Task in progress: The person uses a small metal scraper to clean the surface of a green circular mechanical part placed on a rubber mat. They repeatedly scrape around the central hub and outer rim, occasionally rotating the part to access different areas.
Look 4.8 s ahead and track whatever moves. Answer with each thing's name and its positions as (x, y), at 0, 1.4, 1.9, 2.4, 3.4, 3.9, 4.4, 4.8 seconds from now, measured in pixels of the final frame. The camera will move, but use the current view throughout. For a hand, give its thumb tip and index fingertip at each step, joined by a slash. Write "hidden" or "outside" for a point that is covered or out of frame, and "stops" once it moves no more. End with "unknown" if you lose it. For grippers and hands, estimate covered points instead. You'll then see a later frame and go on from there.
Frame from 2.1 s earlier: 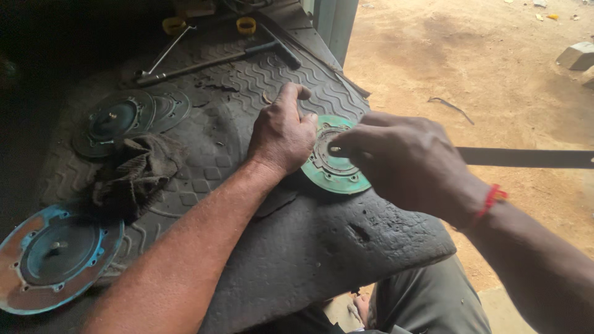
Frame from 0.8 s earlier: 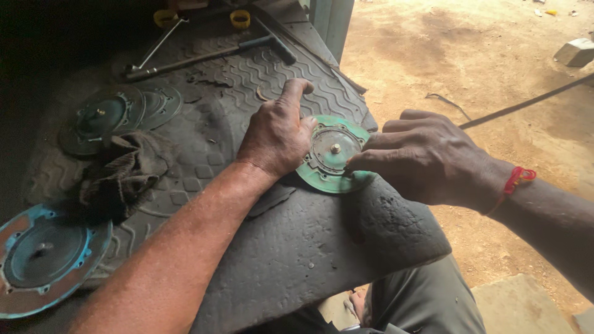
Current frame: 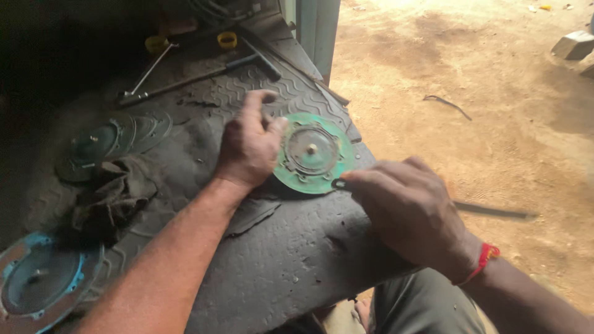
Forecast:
green circular plate: (312, 152) (323, 106) (339, 159) stops
hacksaw blade scraper: (464, 207) (505, 222) (502, 229) (385, 159) (378, 152) (387, 155) (383, 150) (502, 243)
dark knitted rag: (113, 198) (113, 198) (113, 198) (113, 198) (113, 198) (113, 198) (147, 173) (314, 124)
left hand: (282, 121)/(273, 97) (279, 93)/(278, 85) (276, 119)/(270, 103) (267, 115)/(269, 96) (270, 121)/(272, 107) (226, 116)/(207, 86) (141, 174)/(117, 163) (302, 114)/(295, 98)
right hand: (360, 195)/(351, 181) (384, 179)/(378, 164) (387, 176)/(386, 144) (386, 179)/(387, 146) (387, 177)/(386, 141) (390, 178)/(392, 141) (389, 178)/(395, 142) (345, 162)/(342, 147)

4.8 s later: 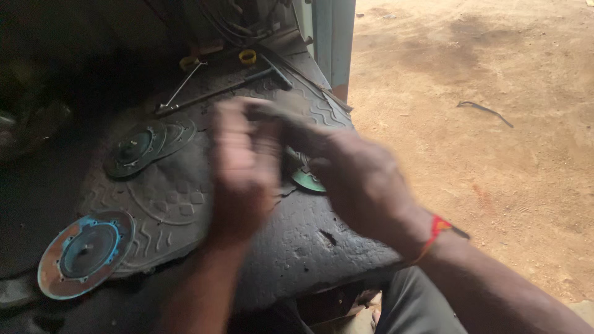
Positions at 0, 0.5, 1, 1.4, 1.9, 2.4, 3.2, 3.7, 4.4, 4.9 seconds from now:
green circular plate: (309, 178) (309, 178) (313, 150) (305, 137) (307, 140) (308, 141) (307, 141) (310, 141) (298, 150) (292, 151)
hacksaw blade scraper: (457, 231) (518, 235) (498, 195) (490, 188) (477, 190) (466, 168) (468, 178) (475, 194) (471, 192) (450, 172)
dark knitted rag: (274, 125) (230, 139) stops
left hand: (266, 117)/(264, 104) (219, 113)/(215, 110) (315, 164)/(299, 120) (320, 186)/(307, 121) (319, 192)/(308, 123) (319, 191)/(307, 126) (320, 190)/(306, 126) (325, 170)/(309, 140) (305, 156)/(296, 154) (307, 153)/(297, 149)
right hand: (316, 159)/(314, 145) (361, 172)/(355, 147) (380, 175)/(368, 158) (394, 166)/(366, 163) (371, 172)/(348, 154) (364, 160)/(346, 145) (355, 156)/(341, 145) (372, 187)/(354, 172) (362, 184)/(346, 168) (343, 167)/(327, 147)

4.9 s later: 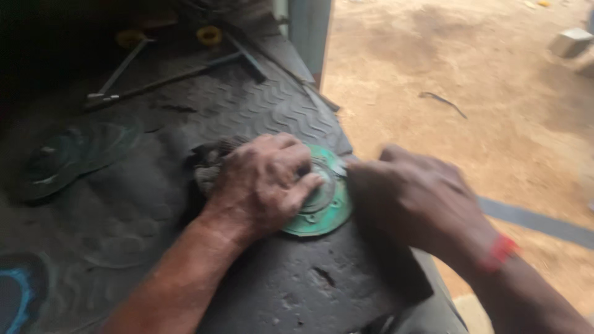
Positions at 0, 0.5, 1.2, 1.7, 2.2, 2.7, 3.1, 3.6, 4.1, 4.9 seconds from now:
hacksaw blade scraper: (501, 211) (505, 208) (492, 227) (492, 228) (490, 230) (488, 230) (489, 230) (490, 233) (500, 233) (509, 242)
left hand: (320, 178)/(305, 171) (320, 176)/(305, 172) (321, 174)/(305, 169) (321, 174)/(305, 170) (321, 176)/(306, 171) (319, 176)/(304, 171) (320, 175)/(302, 172) (320, 179)/(306, 156) (334, 191)/(318, 171) outside
right hand: (362, 194)/(340, 167) (367, 188)/(343, 171) (367, 187)/(346, 171) (365, 193)/(348, 176) (366, 191)/(346, 169) (365, 190)/(348, 170) (364, 189)/(351, 169) (365, 194)/(348, 171) (369, 195)/(353, 175) (377, 197)/(360, 177)

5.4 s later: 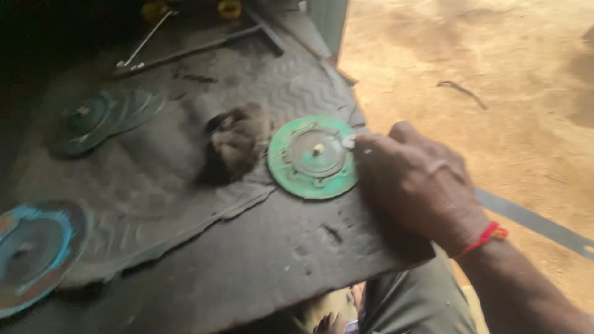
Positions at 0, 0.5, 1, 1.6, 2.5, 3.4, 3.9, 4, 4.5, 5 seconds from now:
green circular plate: (316, 156) (316, 156) (366, 136) (366, 146) (361, 149) (356, 147) (353, 147) (356, 147) (354, 147) (351, 148)
hacksaw blade scraper: (497, 204) (548, 197) (553, 194) (593, 187) (538, 142) (525, 141) (520, 130) (528, 133) (516, 133) (521, 140)
right hand: (376, 158)/(361, 143) (412, 148)/(397, 126) (418, 145)/(405, 124) (446, 140)/(433, 120) (404, 131)/(381, 113) (393, 136)/(373, 113) (397, 132)/(373, 123) (393, 128)/(372, 116) (393, 134)/(371, 118) (387, 140)/(372, 125)

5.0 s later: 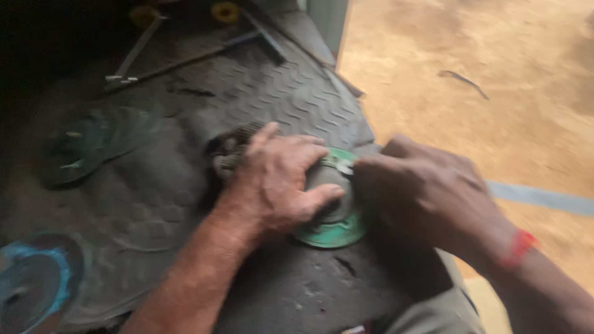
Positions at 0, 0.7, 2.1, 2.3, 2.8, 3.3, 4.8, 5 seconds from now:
green circular plate: (332, 199) (330, 189) (344, 194) (341, 191) (343, 185) (337, 182) stops
hacksaw blade scraper: (509, 192) (527, 199) (534, 196) (554, 211) (563, 236) (545, 218) (538, 219) (545, 224)
left hand: (339, 193)/(325, 151) (334, 184)/(325, 181) (345, 185)/(334, 184) (340, 184)/(329, 184) (338, 177)/(327, 175) (338, 175)/(325, 175) (335, 171)/(321, 170) (335, 171)/(322, 171)
right hand: (369, 190)/(352, 174) (386, 183)/(364, 173) (390, 186)/(370, 172) (401, 193)/(382, 180) (413, 217)/(383, 196) (402, 212)/(377, 192) (400, 208)/(377, 185) (396, 204)/(372, 188)

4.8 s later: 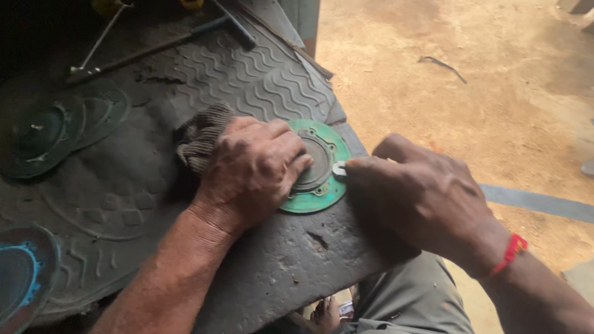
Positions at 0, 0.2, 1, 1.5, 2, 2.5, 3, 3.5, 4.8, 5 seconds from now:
hacksaw blade scraper: (501, 195) (507, 199) (504, 202) (512, 205) (523, 210) (508, 203) (498, 192) (497, 192) (488, 192) (491, 188)
left hand: (310, 160)/(296, 160) (310, 160)/(296, 161) (310, 162)/(299, 162) (315, 164)/(305, 163) (335, 188)/(318, 139) (337, 194)/(317, 136) (337, 194)/(318, 137) (337, 193)/(316, 137) (337, 200)/(308, 125) (341, 200)/(303, 121)
right hand: (375, 193)/(352, 172) (371, 190)/(348, 175) (371, 185)/(350, 168) (371, 181)/(356, 164) (396, 196)/(373, 181) (374, 180)/(354, 162) (370, 167)/(353, 157) (373, 175)/(353, 159) (354, 179)/(340, 169) (360, 179)/(344, 170)

